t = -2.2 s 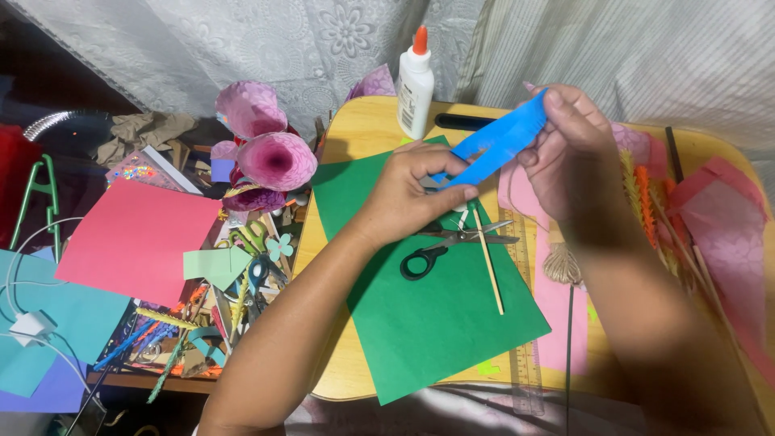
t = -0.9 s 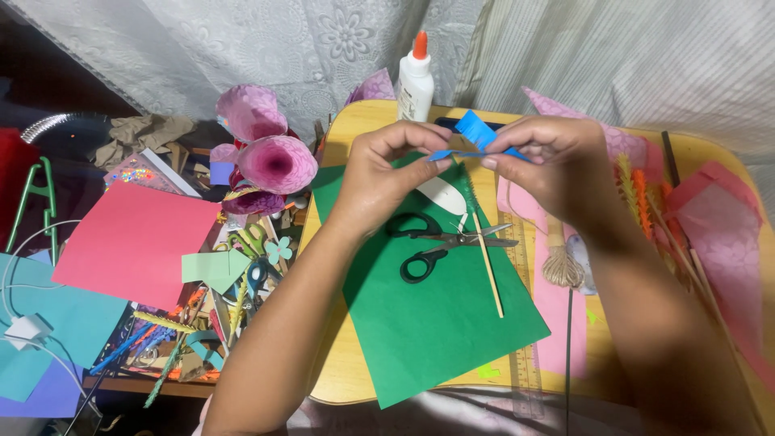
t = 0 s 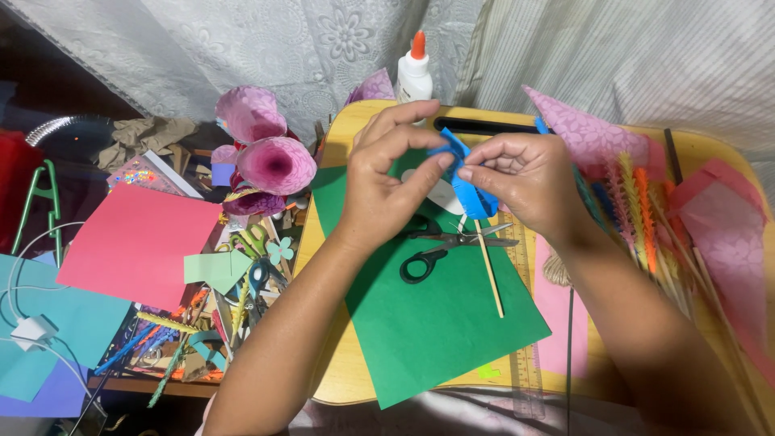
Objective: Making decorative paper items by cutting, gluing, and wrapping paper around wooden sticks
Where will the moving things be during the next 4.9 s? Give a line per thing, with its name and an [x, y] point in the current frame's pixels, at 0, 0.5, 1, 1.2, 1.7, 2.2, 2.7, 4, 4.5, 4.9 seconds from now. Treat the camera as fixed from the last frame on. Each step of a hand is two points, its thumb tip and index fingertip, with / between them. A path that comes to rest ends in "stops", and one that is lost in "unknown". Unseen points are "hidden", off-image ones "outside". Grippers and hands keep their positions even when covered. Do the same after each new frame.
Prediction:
blue fringed paper strip: [466, 179] [449, 154] [451, 160] [454, 160] [454, 168] [465, 174] [468, 178] [455, 165] [448, 148] [462, 138]
left hand: [447, 156]/[447, 145] [450, 163]/[444, 149] [458, 165]/[442, 119] [461, 165]/[457, 124] [450, 161]/[438, 121] [438, 147]/[440, 131] [443, 153]/[448, 135] [426, 134]/[426, 121] [389, 113]/[387, 101] [398, 116]/[396, 104]
right hand: [467, 176]/[467, 164] [448, 178]/[454, 173] [453, 172]/[461, 177] [458, 175]/[464, 179] [457, 176]/[470, 150] [474, 161]/[474, 149] [475, 163]/[475, 146] [446, 189]/[454, 138] [465, 173]/[477, 170] [520, 150]/[527, 162]

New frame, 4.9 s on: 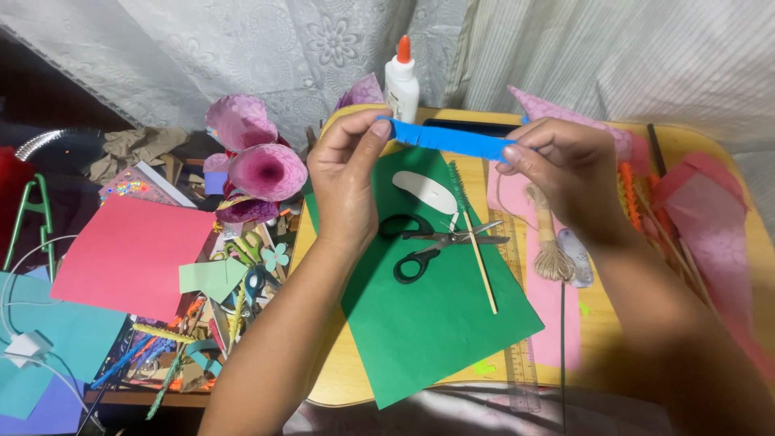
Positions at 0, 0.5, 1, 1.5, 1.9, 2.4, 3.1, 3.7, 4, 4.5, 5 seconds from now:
blue fringed paper strip: [448, 139] [505, 163] [520, 169] [525, 172] [525, 169] [529, 166] [521, 175] [513, 169] [494, 166] [507, 202] [505, 202]
left hand: [384, 119]/[382, 108] [439, 152]/[436, 140] [448, 161]/[448, 149] [448, 163]/[448, 154] [446, 163]/[446, 154] [450, 166]/[450, 157] [450, 175]/[451, 166] [448, 169]/[445, 149] [432, 157]/[434, 137] [495, 216]/[502, 179] [496, 213]/[498, 192]
right hand: [505, 149]/[512, 160] [559, 172]/[575, 165] [568, 175]/[588, 173] [573, 174]/[606, 148] [584, 168]/[604, 150] [606, 162]/[604, 147] [602, 164]/[606, 150] [587, 162]/[599, 143] [544, 184]/[550, 161] [511, 212]/[515, 186] [507, 212]/[512, 184]

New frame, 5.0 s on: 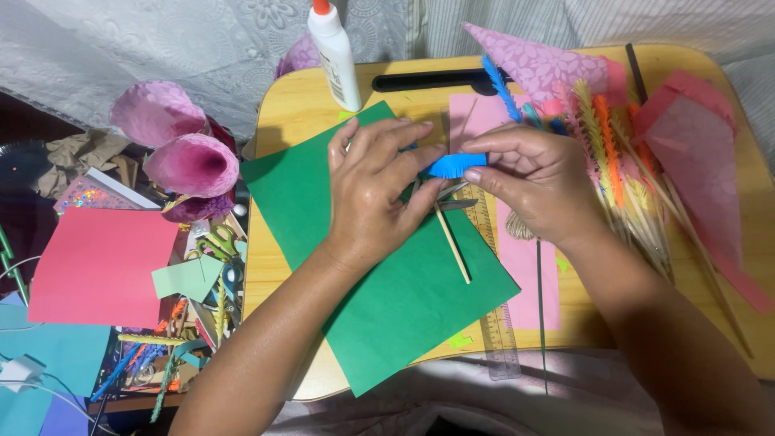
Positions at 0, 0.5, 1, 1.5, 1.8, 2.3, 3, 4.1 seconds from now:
blue fringed paper strip: [455, 165] [455, 163] [449, 164] [513, 124] [497, 133] [485, 133] [472, 139] [463, 148]
black-handled scissors: [446, 202] [446, 202] [446, 202] [404, 214] [402, 214] [373, 242] [405, 201] [420, 203]
left hand: [447, 179]/[445, 155] [444, 177]/[438, 163] [434, 159]/[435, 151] [375, 243]/[381, 212] [368, 239]/[370, 224] [329, 274]/[337, 249] [358, 256]/[390, 202] [384, 253]/[412, 198]
right hand: [460, 176]/[461, 143] [463, 172]/[463, 138] [466, 174]/[467, 163] [519, 120]/[530, 113] [512, 124]/[528, 107] [492, 148]/[508, 103] [484, 163]/[484, 134] [485, 172]/[474, 147]

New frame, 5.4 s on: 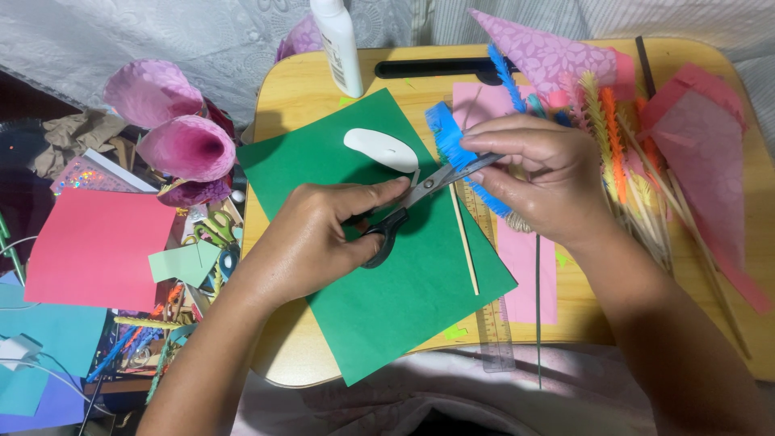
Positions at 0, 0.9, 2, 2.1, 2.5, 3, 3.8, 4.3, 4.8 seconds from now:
blue fringed paper strip: [453, 140] [518, 95] [462, 118] [439, 141] [400, 133] [410, 120] [456, 120] [447, 125] [437, 127]
black-handled scissors: [417, 193] [363, 197] [303, 209] stops
wooden stick with green fringe: [458, 214] [458, 214] [458, 214] [458, 214] [458, 214] [476, 190] [470, 115] [461, 115] [458, 117]
short blue fringed paper piece: hidden [532, 169] [534, 200] [554, 129] [558, 121] stops
left hand: [375, 241]/[408, 184] [323, 244]/[348, 188] [434, 109]/[442, 140] [421, 84]/[430, 126] [418, 132]/[420, 121] [407, 111]/[409, 113] [470, 135]/[476, 118] [459, 132]/[456, 124] [454, 130]/[449, 127]
right hand: [470, 169]/[467, 143] [531, 128]/[534, 89] [502, 165]/[487, 126] [474, 187]/[462, 152] [459, 226]/[472, 221] [480, 194]/[487, 201] [481, 141]/[476, 120] [473, 152]/[485, 112] [471, 159]/[472, 129]

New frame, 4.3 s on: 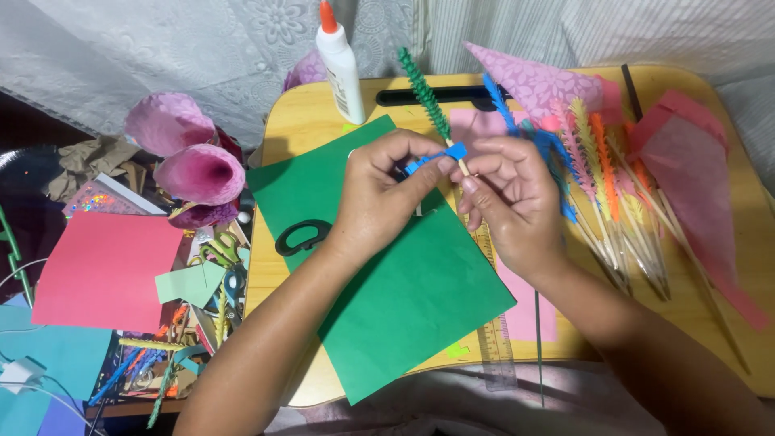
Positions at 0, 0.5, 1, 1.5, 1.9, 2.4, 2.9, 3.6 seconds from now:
left hand: [452, 163]/[449, 155] [447, 161]/[442, 159] [445, 157]/[440, 157] [447, 160]/[439, 157] [448, 159]/[439, 159] stops
right hand: [466, 181]/[477, 143] [465, 187]/[465, 159] [462, 190]/[462, 159] [461, 190]/[460, 159] [460, 190]/[459, 159] [459, 190]/[460, 155] [459, 190]/[460, 159] [458, 192]/[461, 162]

